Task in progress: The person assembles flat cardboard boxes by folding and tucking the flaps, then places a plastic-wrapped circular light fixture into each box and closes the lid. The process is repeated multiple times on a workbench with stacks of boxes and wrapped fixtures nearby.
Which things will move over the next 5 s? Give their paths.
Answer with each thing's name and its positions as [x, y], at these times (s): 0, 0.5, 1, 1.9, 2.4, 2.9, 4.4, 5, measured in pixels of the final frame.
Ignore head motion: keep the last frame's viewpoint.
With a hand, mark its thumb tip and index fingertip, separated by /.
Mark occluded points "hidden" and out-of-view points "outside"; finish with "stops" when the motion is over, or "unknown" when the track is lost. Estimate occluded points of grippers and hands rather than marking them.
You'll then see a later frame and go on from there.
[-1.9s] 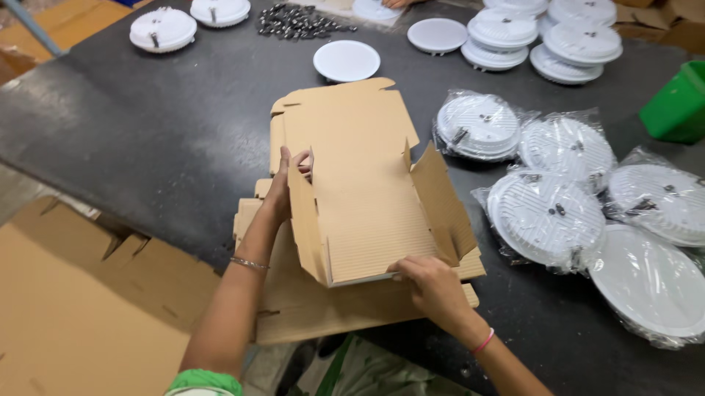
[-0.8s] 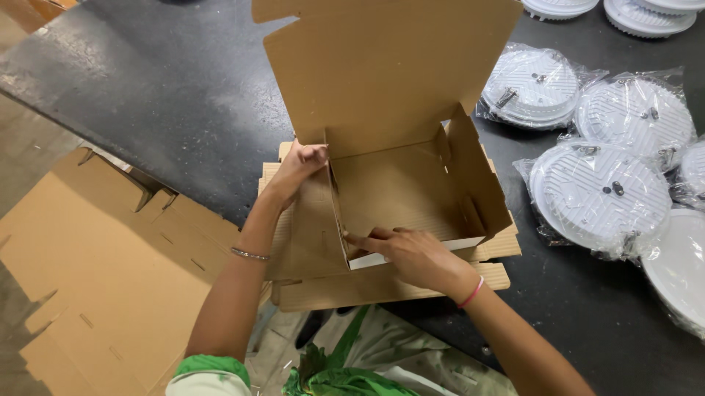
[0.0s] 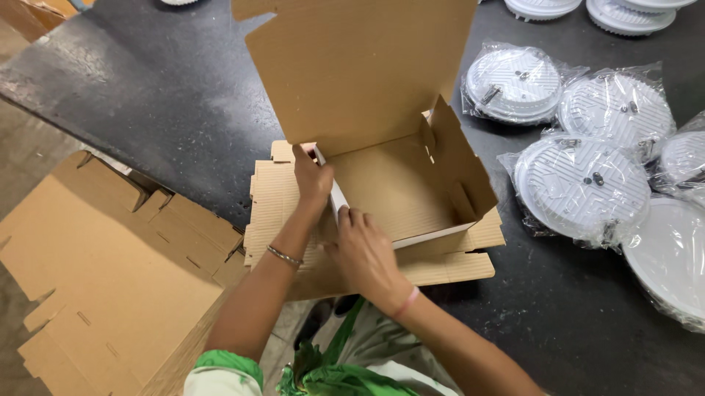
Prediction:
white and brown cardboard mailer box: [380, 154] [381, 135] [387, 131] [401, 160] [405, 155] [406, 156] [404, 159] [400, 161]
left hand: [330, 154]/[311, 141] [382, 221]/[377, 189] [381, 203]/[384, 195] [386, 248]/[394, 235] [404, 277]/[376, 239] [387, 257]/[378, 254] [384, 254]/[378, 252] [374, 235]/[377, 214]
right hand: [330, 242]/[345, 214] [391, 225]/[409, 210] [399, 209]/[414, 208] [465, 224]/[455, 228] [454, 228]/[430, 204] [453, 229]/[432, 218] [471, 235]/[429, 214] [433, 201]/[421, 197]

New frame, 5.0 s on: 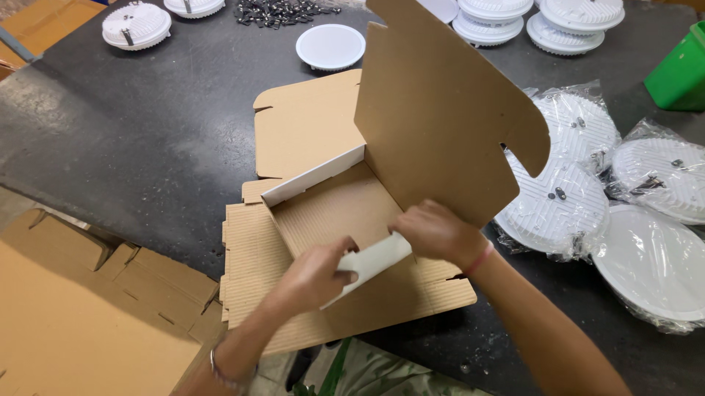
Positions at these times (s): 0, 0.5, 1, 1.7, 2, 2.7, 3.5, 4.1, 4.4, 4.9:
white and brown cardboard mailer box: [372, 198] [373, 197] [374, 199] [320, 198] [324, 194] [322, 212] [323, 187] [324, 193] [329, 236] [331, 223]
plastic-wrapped round white light fixture: [553, 206] [553, 206] [553, 206] [553, 206] [541, 210] [390, 241] [330, 231] [330, 231] hidden hidden
left hand: [355, 277]/[355, 254] [359, 282]/[358, 263] [371, 278]/[359, 276] [332, 294]/[357, 276] [336, 288]/[359, 276] [301, 280]/[312, 250] [226, 133]/[206, 113] [259, 177]/[240, 142] [254, 242]/[270, 224] [297, 303]/[289, 245]
right hand: [409, 234]/[396, 232] [407, 251]/[382, 239] [376, 278]/[393, 257] [526, 257]/[550, 215] [557, 272]/[550, 239] [464, 299]/[455, 235] [401, 114]/[418, 84] [384, 160]/[378, 143] [404, 213]/[389, 200] [413, 279]/[392, 225]

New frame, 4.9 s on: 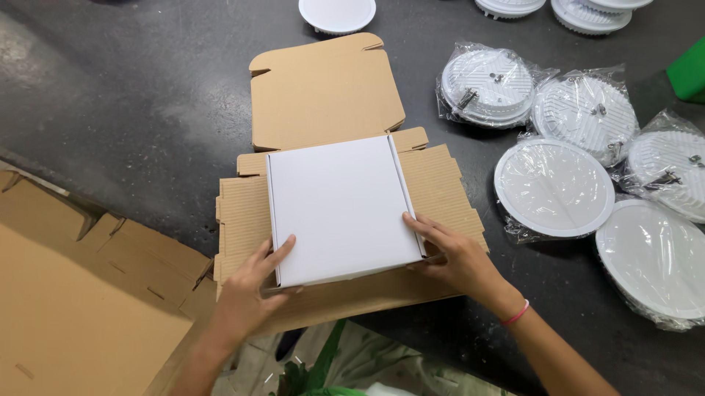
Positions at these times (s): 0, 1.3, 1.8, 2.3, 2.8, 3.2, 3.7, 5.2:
white and brown cardboard mailer box: [339, 209] [328, 141] [326, 138] [327, 150] [336, 140] [335, 145] [333, 146] outside
left hand: [301, 291]/[294, 230] [220, 48]/[217, 54] [222, 63]/[225, 62] [275, 48]/[252, 54] [318, 63]/[305, 49] [318, 66]/[314, 75] [342, 116]/[325, 90] [551, 332]/[532, 224]
right hand: [422, 270]/[404, 214] [427, 56]/[424, 51] [432, 67]/[429, 62] [417, 113]/[428, 104] [364, 10]/outside [413, 96]/[446, 82] [297, 247]/[292, 219] outside

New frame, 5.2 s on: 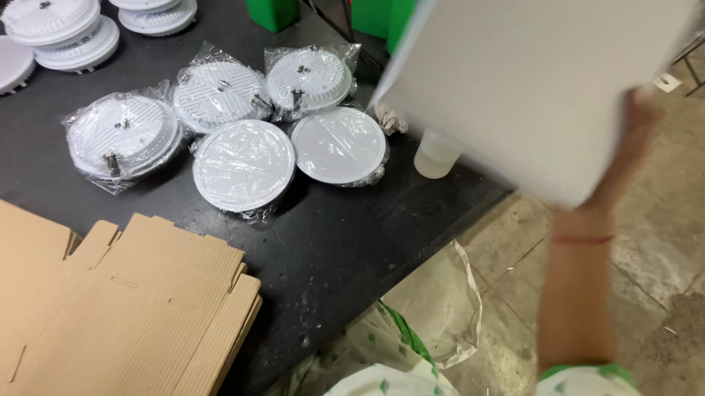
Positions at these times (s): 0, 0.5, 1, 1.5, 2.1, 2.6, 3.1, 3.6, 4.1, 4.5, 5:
white and brown cardboard mailer box: [534, 77] [669, 36] [604, 7] hidden hidden hidden hidden hidden hidden hidden hidden
white and brown cardboard mailer box: [94, 308] [94, 308] [94, 308] [94, 308] [72, 341] [39, 343] [56, 316] [47, 322] [111, 298] [103, 307] [92, 318]
left hand: [270, 284]/[179, 238] [655, 59]/outside [202, 292]/[144, 277] outside outside outside outside [159, 355]/[98, 350] outside/[13, 366] [37, 373]/outside outside/[16, 339]
right hand: [625, 115]/[616, 98] [612, 54]/[660, 18] [586, 59]/[634, 15] [385, 122]/[384, 106] [226, 247]/[233, 215] [239, 220]/[227, 216] [189, 264]/[158, 238] [160, 344]/[146, 305] [135, 222]/[137, 230] [124, 253]/[110, 225] [73, 289]/[70, 276]

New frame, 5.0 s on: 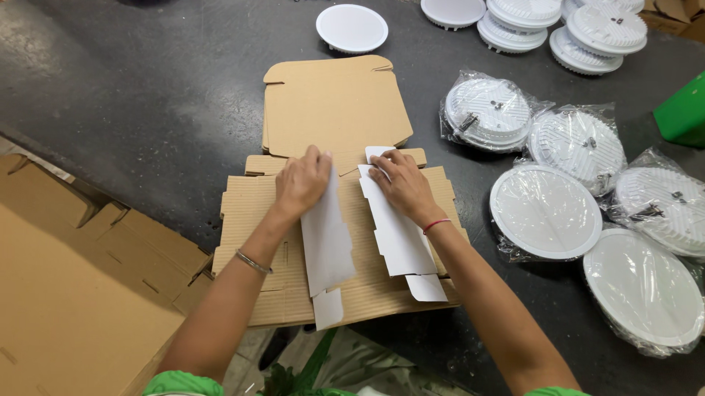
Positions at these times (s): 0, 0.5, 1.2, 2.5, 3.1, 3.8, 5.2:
white and brown cardboard mailer box: [350, 192] [354, 195] [352, 203] [347, 189] [349, 171] [346, 174] [345, 160]
left hand: [330, 155]/[322, 163] [284, 127]/[304, 164] [363, 340]/[354, 305] [264, 131]/[296, 142] [283, 161]/[278, 153] [294, 183]/[277, 156] [318, 223]/[326, 216]
right hand: [371, 172]/[373, 162] [404, 141]/[402, 146] [416, 340]/[424, 309] [381, 276]/[372, 272] [361, 268]/[335, 247] [325, 274]/[339, 236] [356, 271]/[365, 250]

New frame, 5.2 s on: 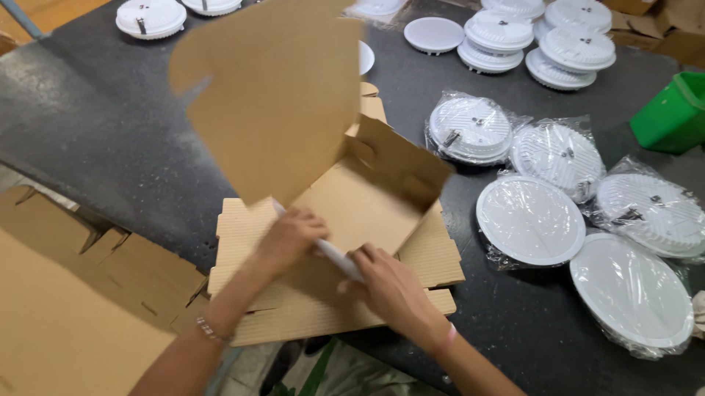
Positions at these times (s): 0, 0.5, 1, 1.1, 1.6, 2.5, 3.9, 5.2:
white and brown cardboard mailer box: [336, 176] [326, 176] [390, 208] [388, 206] [388, 205] [387, 197] [387, 207] [308, 205]
left hand: [311, 237]/[318, 230] [343, 230]/[340, 223] [369, 300]/[347, 271] [361, 300]/[348, 273] [350, 283]/[348, 274] [343, 256]/[345, 224] [373, 273]/[357, 267] [362, 279]/[369, 271]
right hand: [348, 281]/[357, 260] [395, 204]/[384, 179] [431, 275]/[413, 262] [424, 271]/[410, 257] [421, 261]/[409, 255] [408, 240]/[394, 221] [383, 274]/[389, 260] [432, 258]/[514, 197]

